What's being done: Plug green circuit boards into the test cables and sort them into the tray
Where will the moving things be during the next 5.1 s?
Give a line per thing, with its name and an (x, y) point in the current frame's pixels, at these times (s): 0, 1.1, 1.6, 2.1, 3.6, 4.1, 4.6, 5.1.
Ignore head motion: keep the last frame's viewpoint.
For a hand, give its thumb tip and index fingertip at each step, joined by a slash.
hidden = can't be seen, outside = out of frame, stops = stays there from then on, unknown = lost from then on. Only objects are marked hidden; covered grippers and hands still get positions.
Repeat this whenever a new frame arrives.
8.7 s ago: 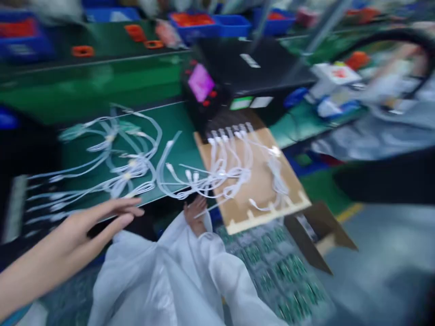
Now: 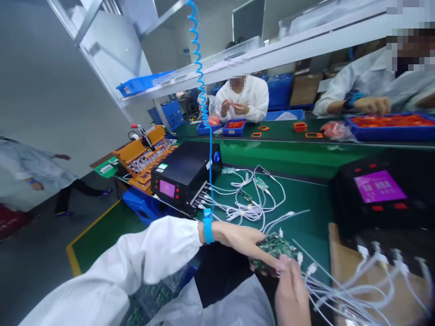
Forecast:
stack of green circuit boards: (275, 251) (265, 218) (268, 197) (267, 180) (267, 184) (266, 185) (265, 186) (263, 186)
white test cable: (267, 247) (267, 247) (267, 247) hidden (262, 233) stops
left hand: (287, 282)/(275, 275) (262, 234)/(264, 224) (262, 206)/(267, 198) (269, 189)/(270, 187) (267, 189)/(277, 186) (266, 190)/(278, 188) (265, 193)/(277, 191) (263, 194)/(270, 193)
right hand: (278, 255)/(268, 248) (268, 228)/(279, 220) (276, 205)/(282, 200) unknown

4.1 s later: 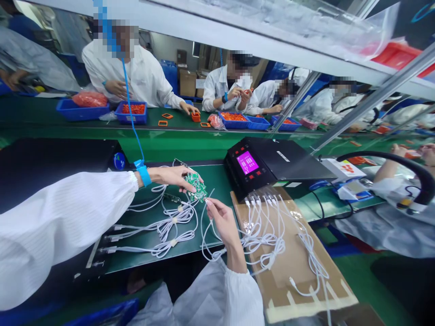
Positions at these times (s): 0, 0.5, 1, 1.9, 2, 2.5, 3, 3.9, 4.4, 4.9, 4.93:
thin gray test cable: (203, 214) (203, 214) (203, 214) (203, 214) (203, 214) (203, 214) (203, 214) (203, 214) (203, 214) (209, 221) (210, 221)
left hand: (198, 193)/(203, 184) (198, 196)/(204, 187) (196, 198)/(199, 192) (204, 179)/(201, 186) (204, 177)/(202, 186) (202, 177)/(204, 173) (209, 182)/(197, 184) (208, 185)/(191, 184) (206, 186)/(191, 187) (206, 185)/(196, 187) (206, 185)/(196, 188)
right hand: (207, 201)/(203, 201) (204, 204)/(200, 203) (200, 206)/(198, 206) (202, 201)/(201, 202) (203, 201)/(201, 201) (209, 199)/(208, 198) (206, 199)/(204, 196) (201, 200)/(202, 199) (211, 195)/(210, 200) (215, 189)/(213, 189) (216, 188)/(214, 187)

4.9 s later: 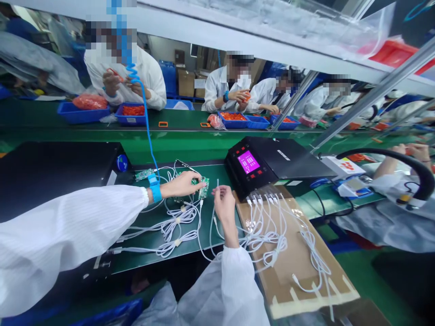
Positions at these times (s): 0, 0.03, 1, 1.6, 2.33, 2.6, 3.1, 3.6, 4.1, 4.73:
green circuit board: (204, 187) (205, 188) (205, 190) (205, 190) (206, 192) (206, 192) (205, 193) (223, 188) (214, 186) (216, 186)
white test cable: (198, 237) (199, 237) (197, 240) (198, 240) (197, 241) (197, 242) (195, 245) (200, 231) (200, 227) (201, 228)
thin gray test cable: (212, 220) (213, 220) hidden hidden hidden hidden hidden (223, 219) (215, 216) (223, 222)
left hand: (208, 185)/(198, 187) (208, 185)/(198, 188) (210, 189)/(202, 192) (208, 189)/(203, 193) (210, 191)/(205, 194) (211, 191)/(205, 194) (211, 194)/(203, 197) (206, 177)/(202, 180) (205, 181)/(203, 181) (209, 192)/(207, 189)
right hand: (217, 188)/(215, 188) (218, 188)/(216, 186) (215, 188)/(212, 187) (214, 188)/(212, 188) (216, 189)/(213, 187) (216, 190)/(213, 188) (217, 191)/(213, 191) (234, 180)/(231, 180) (218, 180)/(218, 177) (224, 236)/(221, 234)

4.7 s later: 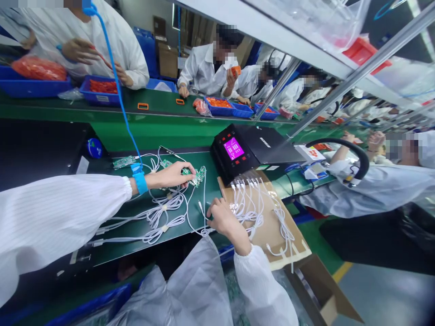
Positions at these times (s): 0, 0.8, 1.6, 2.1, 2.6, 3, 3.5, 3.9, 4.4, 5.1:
stack of green circuit boards: (190, 176) (194, 179) (198, 182) (197, 182) (196, 183) (194, 184) (191, 188) (192, 188) (191, 184) (195, 188)
white test cable: (206, 218) (222, 200) (223, 205) (223, 205) stops
left hand: (196, 178)/(194, 176) (201, 181)/(199, 174) (205, 183)/(202, 178) (204, 184)/(200, 178) (203, 186)/(198, 177) (203, 177)/(195, 179) (200, 181)/(198, 182) (206, 184)/(197, 183) (204, 179)/(197, 178) (209, 180)/(197, 182)
right hand: (210, 219)/(207, 218) (216, 199)/(216, 191) (216, 204)/(211, 199) (215, 204)/(211, 197) (216, 203)/(212, 196) (216, 203)/(214, 195) (215, 205)/(213, 198) (215, 205)/(211, 197) (210, 202)/(208, 199) (213, 202)/(211, 201)

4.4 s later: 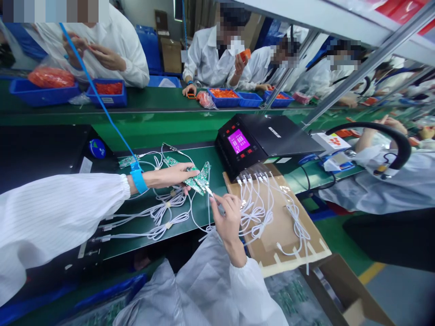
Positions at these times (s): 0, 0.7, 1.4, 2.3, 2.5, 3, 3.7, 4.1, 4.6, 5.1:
stack of green circuit boards: (192, 181) (195, 185) (196, 185) (197, 190) (198, 196) (203, 205) (200, 207) (199, 211) (200, 213) (203, 214)
green circuit board: (202, 183) (206, 180) (204, 180) (207, 185) (206, 190) (212, 192) (209, 193) (208, 195) (209, 196) (211, 196)
white test cable: (217, 202) (219, 203) (217, 202) (215, 211) (214, 215) (214, 221) (212, 222) (211, 223) (212, 224) (215, 226)
thin gray test cable: hidden hidden hidden (229, 208) (230, 197) (230, 200) (228, 198) hidden hidden hidden
left hand: (205, 175)/(199, 175) (210, 176)/(198, 179) (207, 174)/(194, 176) (207, 183)/(197, 182) (210, 185)/(200, 188) (216, 192)/(206, 196) (213, 193)/(207, 196) stops
right hand: (213, 199)/(211, 196) (216, 199)/(213, 198) (216, 198)/(214, 196) (223, 218)/(216, 214) (223, 197)/(220, 193) (223, 193)/(219, 190) (220, 192)/(216, 191) stops

